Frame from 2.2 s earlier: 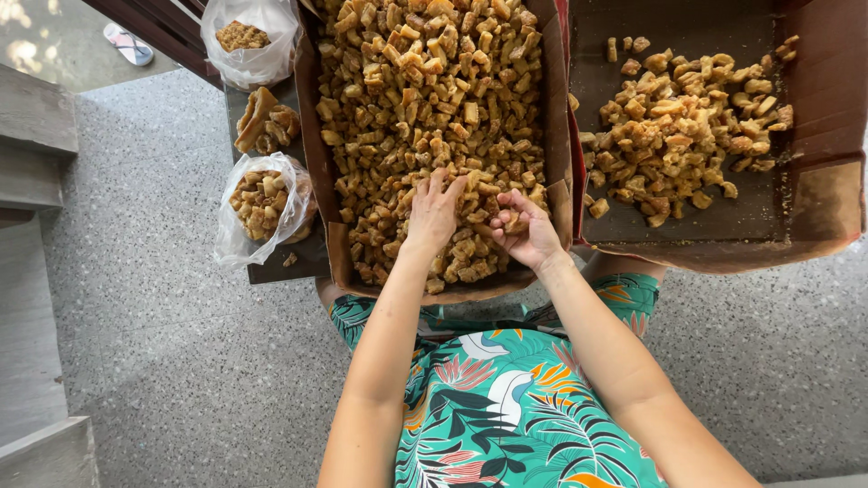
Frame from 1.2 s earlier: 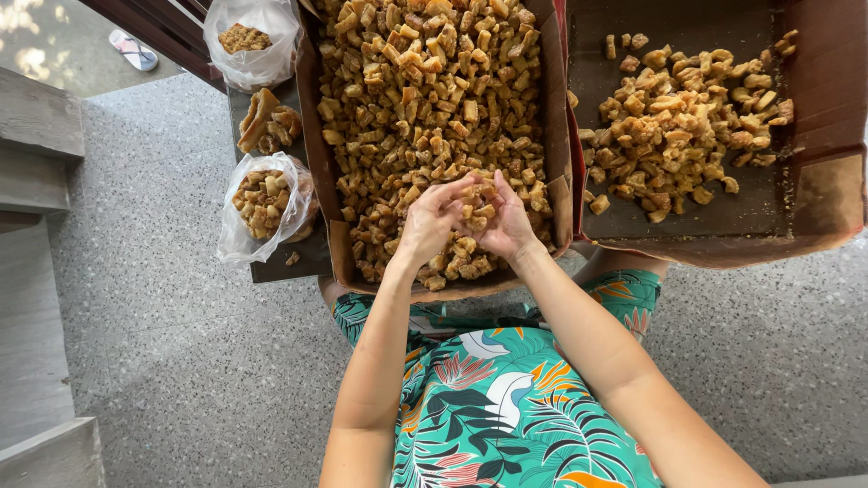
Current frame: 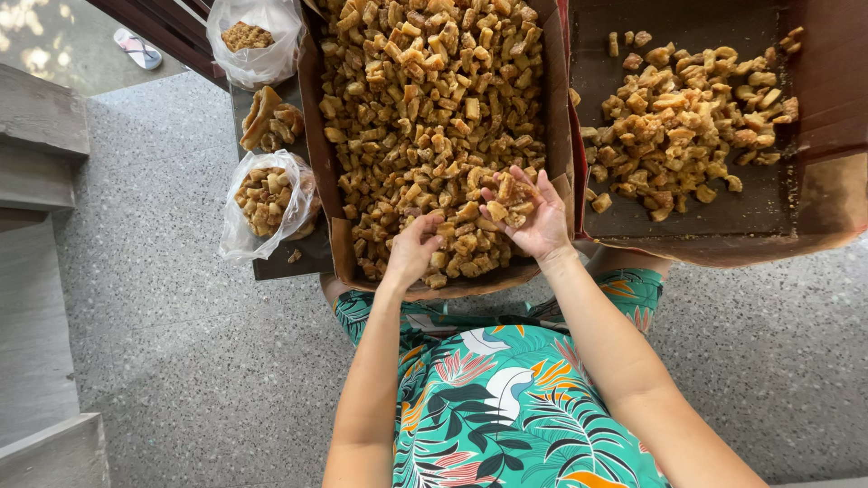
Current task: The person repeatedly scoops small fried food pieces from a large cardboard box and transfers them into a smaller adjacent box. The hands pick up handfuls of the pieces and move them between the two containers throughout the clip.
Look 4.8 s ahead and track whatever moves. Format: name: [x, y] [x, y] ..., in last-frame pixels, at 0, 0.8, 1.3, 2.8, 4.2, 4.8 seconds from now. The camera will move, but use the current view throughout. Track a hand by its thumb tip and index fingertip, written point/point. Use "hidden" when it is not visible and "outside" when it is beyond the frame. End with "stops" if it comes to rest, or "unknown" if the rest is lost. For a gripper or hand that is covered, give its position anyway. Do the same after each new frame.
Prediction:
handful of fried food pieces: [510, 202] [523, 206] [500, 207] [490, 204] [486, 203] [692, 116]
left hand: [440, 239]/[439, 219] [465, 214]/[457, 201] [460, 206]/[458, 190] [427, 196]/[430, 181] [462, 212]/[450, 187] [438, 203]/[429, 183]
right hand: [545, 171]/[515, 168] [554, 175]/[527, 169] [525, 176]/[496, 174] [517, 170]/[486, 169] [513, 178]/[481, 172] [759, 75]/[738, 80]

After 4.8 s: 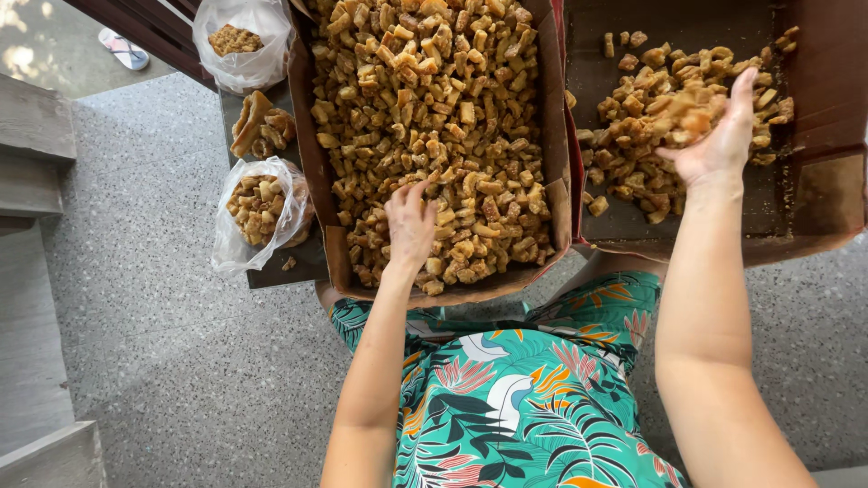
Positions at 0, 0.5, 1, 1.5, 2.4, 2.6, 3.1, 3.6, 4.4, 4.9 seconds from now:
left hand: [433, 205]/[425, 185] [494, 219]/[477, 188] [455, 206]/[438, 177] [423, 203]/[424, 181] [439, 222]/[443, 198] [472, 232]/[471, 207] [452, 208]/[456, 199] [443, 212]/[440, 206] [463, 216]/[467, 204] [465, 196]/[471, 170]
right hand: [754, 74]/[734, 78] [537, 175]/[531, 168] [486, 191]/[480, 181] [504, 172]/[465, 176] [511, 179]/[461, 178] [501, 179]/[451, 179] [490, 179]/[451, 188] [455, 215]/[450, 205] [504, 179]/[457, 189] [500, 179]/[461, 188]

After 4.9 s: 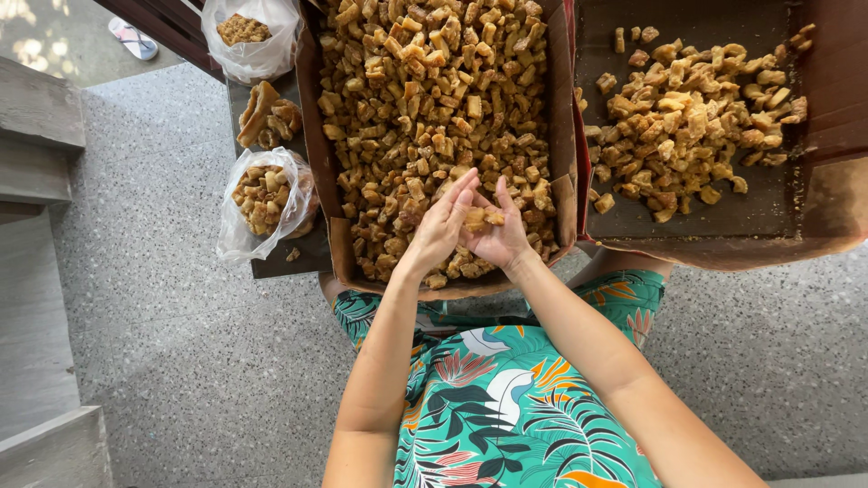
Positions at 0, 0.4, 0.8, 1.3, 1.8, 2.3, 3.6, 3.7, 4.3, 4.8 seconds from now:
handful of fried food pieces: [483, 217] [514, 204] [510, 202] [500, 202] [493, 206] [528, 191] hidden hidden hidden hidden
handful of fried food pieces: hidden hidden hidden hidden hidden hidden [426, 194] [425, 194] [468, 200] [479, 210]
left hand: [470, 189]/[477, 164] [406, 196]/[402, 181] [459, 214]/[462, 172] [456, 195]/[445, 186] [462, 193]/[465, 164] [413, 198]/[410, 182] [426, 207]/[417, 178] [429, 204]/[422, 177] [454, 181]/[450, 164] [479, 193]/[482, 182]
right hand: [506, 174]/[466, 182] [532, 173]/[512, 168] [538, 175]/[507, 168] [541, 173]/[497, 167] [514, 174]/[480, 173] [542, 164]/[524, 161] [490, 185]/[480, 181] [489, 184]/[477, 180] [509, 171]/[469, 177] [500, 174]/[465, 177]

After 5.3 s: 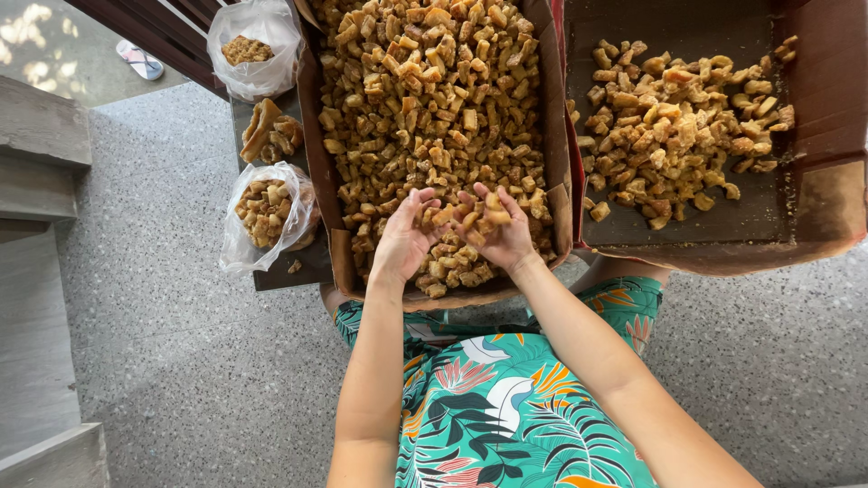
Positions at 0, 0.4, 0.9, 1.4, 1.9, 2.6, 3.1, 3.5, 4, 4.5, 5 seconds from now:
handful of fried food pieces: [481, 217] [490, 216] [494, 218] [494, 216] [488, 215] [519, 212] [679, 72] hidden hidden hidden hidden
handful of fried food pieces: hidden hidden hidden hidden hidden hidden hidden [437, 203] [471, 210] [482, 223] [465, 222]
left hand: [411, 194]/[432, 193] [457, 203]/[459, 193] [438, 203]/[445, 191] [468, 209]/[468, 191] [455, 211]/[447, 182] [495, 287]/[480, 235] [475, 277]/[468, 230] [447, 214]/[430, 182] [460, 220]/[455, 189] [417, 196]/[442, 193] [445, 212]/[441, 202]
right hand: [504, 189]/[479, 187] [516, 191]/[483, 184] [521, 189]/[489, 179] [521, 189]/[487, 178] [518, 187]/[481, 182] [543, 180]/[521, 184] [740, 61]/[712, 72] [513, 166]/[497, 169] [496, 178]/[464, 179] [486, 191]/[471, 188] [454, 221]/[448, 202]

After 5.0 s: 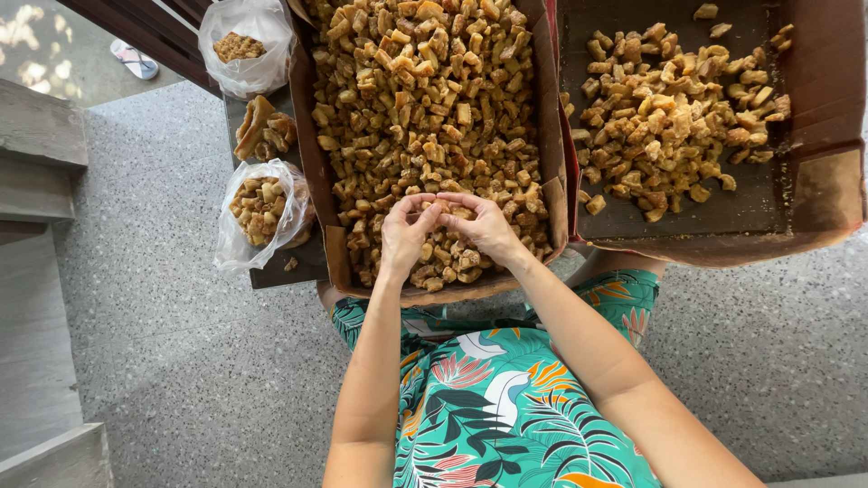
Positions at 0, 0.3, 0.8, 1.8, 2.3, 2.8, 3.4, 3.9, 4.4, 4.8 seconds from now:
handful of fried food pieces: [456, 217] [460, 219] [456, 217] [460, 225] [454, 231] [455, 236] [457, 235] [456, 242] [439, 228] [481, 225]
left hand: [436, 207]/[432, 198] [419, 203]/[428, 192] [442, 215]/[437, 199] [433, 213]/[438, 198] [446, 210]/[443, 207] [442, 212]/[448, 221] [445, 217]/[451, 223] [456, 219]/[456, 224] [418, 200]/[442, 213] [472, 213]/[479, 200]
right hand: [444, 217]/[439, 198] [462, 202]/[449, 193] [456, 216]/[446, 196] [466, 207]/[452, 206] [456, 215]/[445, 220] [450, 225]/[448, 236] [459, 224]/[452, 234] [459, 222]/[447, 243] [454, 242]/[444, 248] [501, 191]/[472, 191]

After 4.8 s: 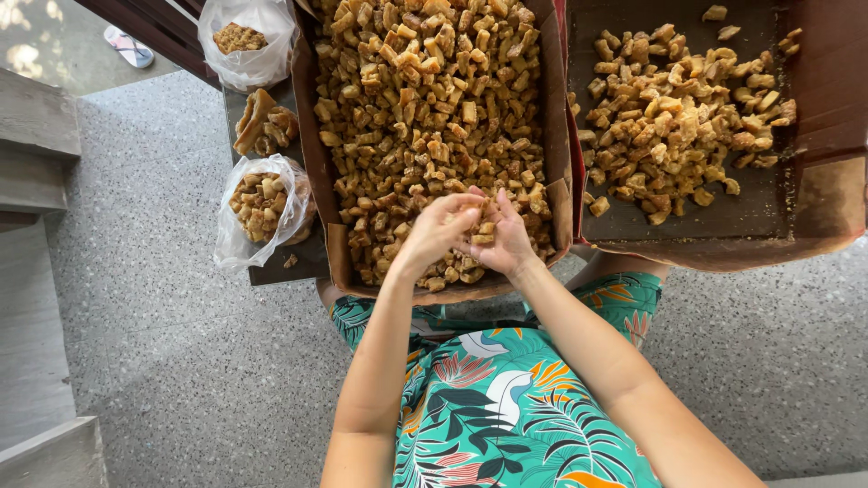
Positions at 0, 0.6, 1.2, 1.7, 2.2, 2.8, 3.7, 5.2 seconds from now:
handful of fried food pieces: [483, 224] [588, 156] hidden hidden hidden hidden hidden hidden
handful of fried food pieces: hidden hidden hidden [466, 210] [469, 209] [469, 224] [472, 214] [488, 211]
left hand: [474, 211]/[482, 199] [448, 222]/[433, 193] [481, 248]/[480, 209] [463, 209]/[461, 192] [445, 197]/[450, 177] [461, 211]/[458, 191] [449, 201]/[447, 187] [449, 227]/[451, 210]
right hand: [504, 189]/[474, 189] [627, 129]/[593, 140] [557, 154]/[557, 143] [492, 182]/[478, 176] [499, 181]/[468, 176] [485, 191]/[457, 197] [508, 183]/[469, 189] [524, 182]/[485, 181]

